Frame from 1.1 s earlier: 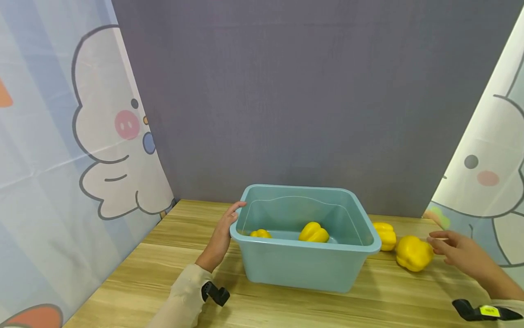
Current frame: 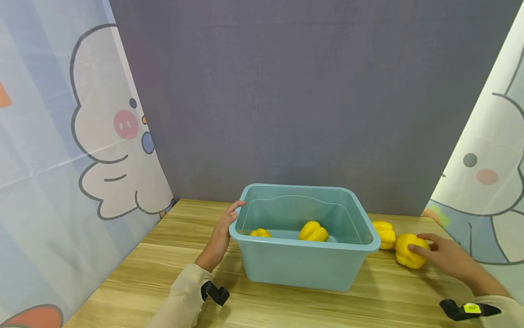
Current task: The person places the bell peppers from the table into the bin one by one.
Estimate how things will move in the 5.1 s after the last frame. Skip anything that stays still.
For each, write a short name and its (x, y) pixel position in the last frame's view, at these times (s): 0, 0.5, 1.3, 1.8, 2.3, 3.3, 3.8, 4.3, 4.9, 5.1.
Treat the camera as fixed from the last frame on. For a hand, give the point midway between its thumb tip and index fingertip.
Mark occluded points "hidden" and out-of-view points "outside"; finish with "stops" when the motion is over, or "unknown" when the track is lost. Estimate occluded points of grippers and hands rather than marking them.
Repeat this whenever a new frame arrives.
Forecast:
yellow bell pepper: (411, 251) (412, 250) (412, 250) (411, 249) (412, 249) (413, 249) (414, 248) (413, 244) (413, 237) (412, 234)
right hand: (423, 244) (421, 246) (420, 249) (420, 249) (420, 247) (422, 247) (425, 245) (426, 241) (428, 235) (426, 233)

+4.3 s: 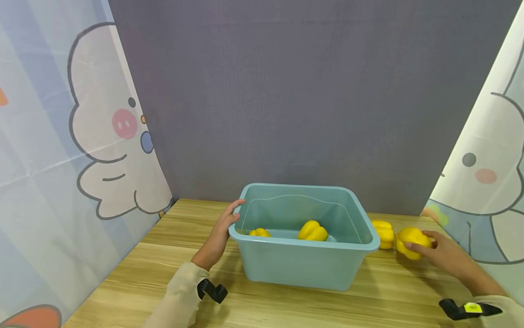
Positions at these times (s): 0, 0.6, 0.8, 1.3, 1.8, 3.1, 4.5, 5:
yellow bell pepper: (413, 243) (412, 236) (411, 234) (408, 229) (404, 226) hidden (392, 216) (388, 213)
right hand: (426, 241) (427, 234) (426, 232) (421, 228) (415, 227) unknown

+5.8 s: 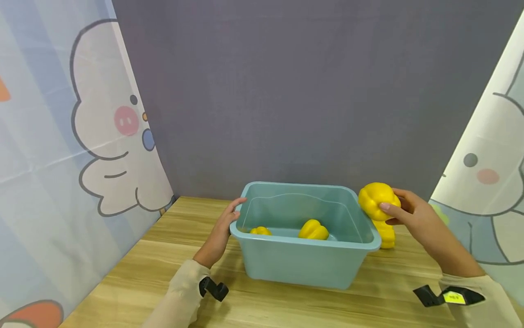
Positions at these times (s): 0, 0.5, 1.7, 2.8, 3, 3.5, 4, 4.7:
yellow bell pepper: (379, 201) (363, 195) (336, 193) (305, 195) (303, 195) (296, 196) (292, 196) (291, 198)
right hand: (390, 199) (374, 193) (342, 190) (309, 191) (307, 192) (298, 194) (294, 194) (292, 196)

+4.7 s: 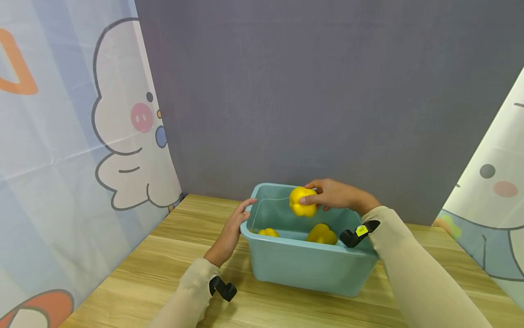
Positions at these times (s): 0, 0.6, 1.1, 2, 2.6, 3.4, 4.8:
yellow bell pepper: (304, 201) (305, 205) (306, 233) stops
right hand: (303, 199) (303, 200) (308, 193) (346, 187) (379, 191) (402, 222) (393, 238)

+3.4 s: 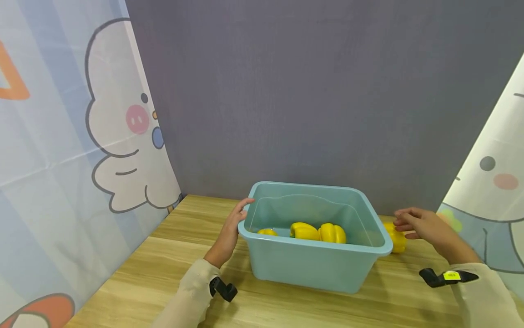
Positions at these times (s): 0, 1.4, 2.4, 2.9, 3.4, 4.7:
right hand: (402, 218) (392, 234) (397, 237) stops

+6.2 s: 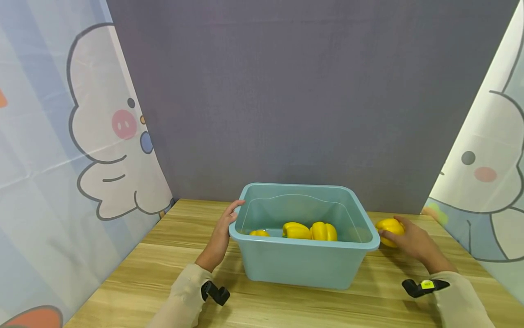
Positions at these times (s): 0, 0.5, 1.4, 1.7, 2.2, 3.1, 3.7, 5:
yellow bell pepper: (390, 232) (391, 229) (391, 217) (391, 214) (390, 210) (387, 205) (382, 200) (360, 191)
right hand: (396, 227) (395, 225) (398, 212) (400, 209) (398, 204) (395, 198) (389, 193) (364, 183)

